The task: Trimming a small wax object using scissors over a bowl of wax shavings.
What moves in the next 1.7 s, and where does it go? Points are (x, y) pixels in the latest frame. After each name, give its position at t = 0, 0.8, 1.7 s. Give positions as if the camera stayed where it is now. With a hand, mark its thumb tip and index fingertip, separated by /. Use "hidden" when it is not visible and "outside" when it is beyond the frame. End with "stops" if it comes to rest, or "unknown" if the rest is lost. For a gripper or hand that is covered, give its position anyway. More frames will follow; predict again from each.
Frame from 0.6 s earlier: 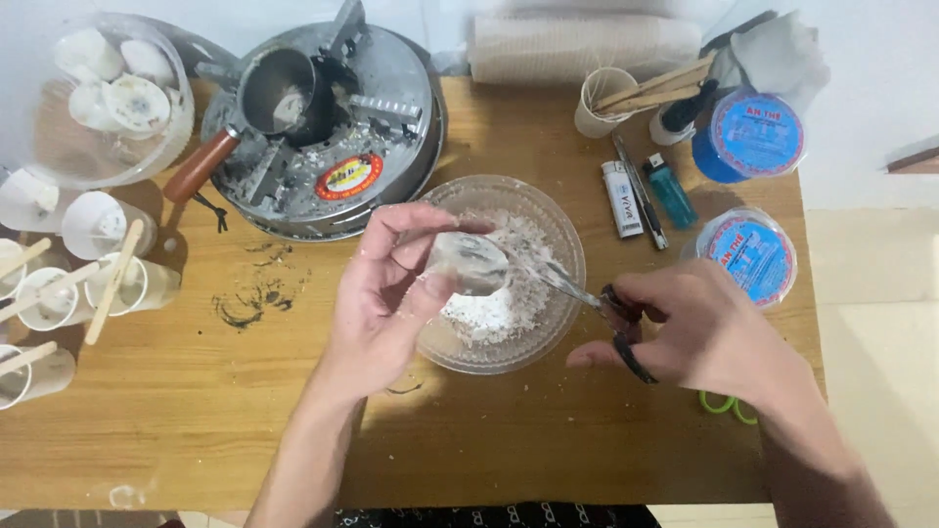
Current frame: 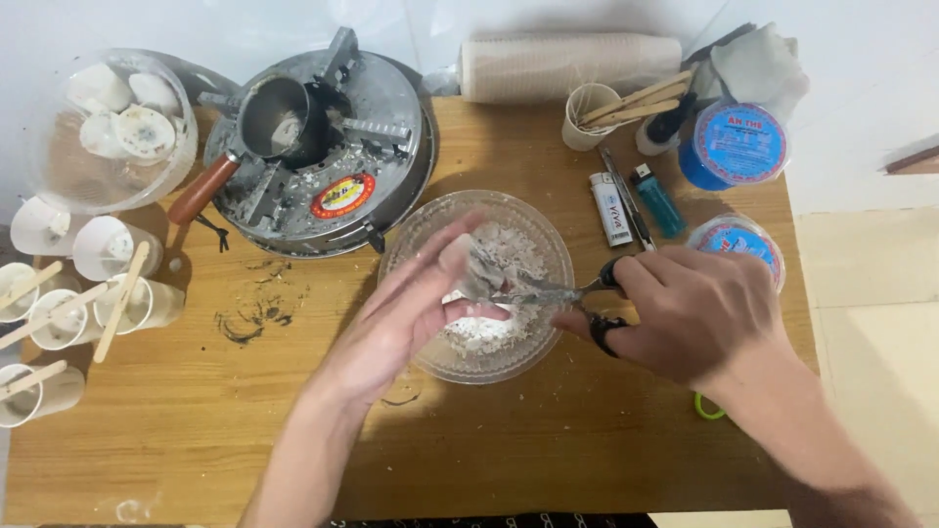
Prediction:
small white wax piece: (474, 267) (468, 269) (479, 299)
black-handled scissors: (575, 296) (591, 308) (550, 322)
left hand: (462, 252)/(493, 214) (450, 261)/(488, 240) (461, 273)/(505, 302)
right hand: (549, 304)/(641, 303) (565, 343)/(642, 329) (535, 341)/(611, 348)

